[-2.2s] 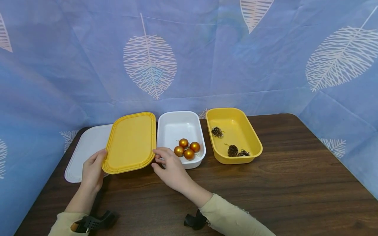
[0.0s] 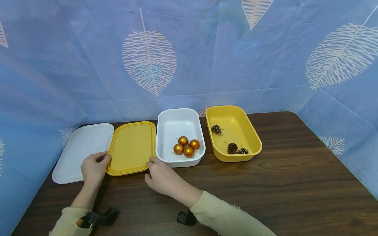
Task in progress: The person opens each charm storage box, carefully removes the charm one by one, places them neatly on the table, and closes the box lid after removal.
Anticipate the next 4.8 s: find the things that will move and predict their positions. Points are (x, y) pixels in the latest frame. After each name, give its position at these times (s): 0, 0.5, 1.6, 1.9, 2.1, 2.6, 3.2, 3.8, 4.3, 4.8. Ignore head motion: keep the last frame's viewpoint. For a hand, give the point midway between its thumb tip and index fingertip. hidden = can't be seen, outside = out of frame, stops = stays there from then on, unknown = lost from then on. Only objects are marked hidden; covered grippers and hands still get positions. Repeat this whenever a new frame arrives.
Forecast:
left hand: (112, 155) (113, 155) (114, 156) (114, 156) (114, 156) (124, 149) (157, 146) (165, 151) stops
right hand: (151, 169) (152, 172) (152, 174) (152, 175) (153, 175) (156, 166) (172, 149) (176, 148) stops

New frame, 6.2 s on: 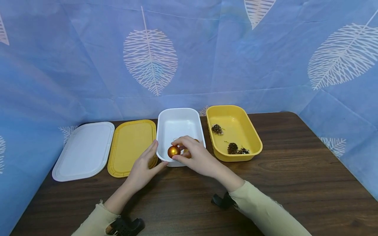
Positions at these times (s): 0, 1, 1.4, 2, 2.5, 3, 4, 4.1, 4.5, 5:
gold ball ornament: (174, 152) (173, 179) (174, 179) stops
right hand: (177, 152) (176, 182) (176, 181) (174, 180) (176, 179) (179, 177) (190, 145) (189, 143) (185, 139) (182, 142)

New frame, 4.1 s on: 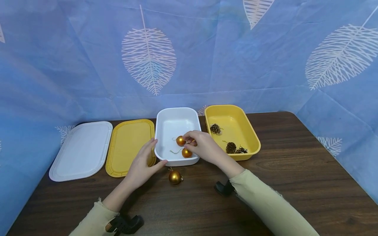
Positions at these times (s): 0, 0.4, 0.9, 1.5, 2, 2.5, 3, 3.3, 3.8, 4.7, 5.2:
gold ball ornament: (181, 141) (181, 141) (180, 140) (180, 141) (179, 141) (184, 147) (189, 157) (190, 164) (191, 174) stops
right hand: (188, 143) (183, 138) (181, 141) (181, 141) (183, 141) (188, 148) (194, 158) (195, 166) (195, 175) stops

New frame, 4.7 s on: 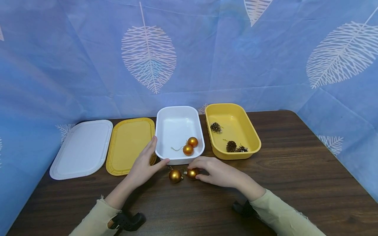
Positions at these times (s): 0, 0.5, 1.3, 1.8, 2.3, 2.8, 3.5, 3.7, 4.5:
right hand: (196, 174) (195, 174) (196, 171) (195, 154) (188, 147) (188, 149) (190, 149) (190, 150) (187, 147)

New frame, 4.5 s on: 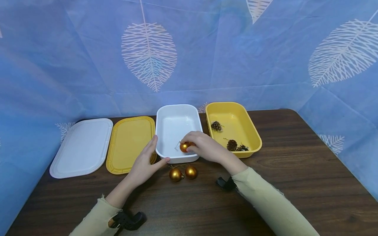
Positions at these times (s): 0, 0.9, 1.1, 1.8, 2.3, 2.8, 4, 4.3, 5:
gold ball ornament: (185, 147) (200, 160) (203, 165) (208, 171) (209, 171) (209, 171) (207, 167) stops
right hand: (188, 146) (204, 160) (207, 165) (210, 170) (211, 170) (211, 169) (208, 157) (201, 145) (193, 141)

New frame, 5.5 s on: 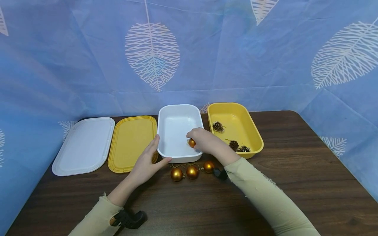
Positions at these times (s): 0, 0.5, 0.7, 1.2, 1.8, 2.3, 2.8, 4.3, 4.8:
gold ball ornament: (193, 142) (191, 142) (191, 141) (196, 145) (211, 150) (220, 158) (223, 164) (225, 169) (224, 171)
right hand: (196, 143) (192, 142) (193, 141) (200, 146) (214, 151) (223, 160) (226, 165) (228, 169) (231, 161)

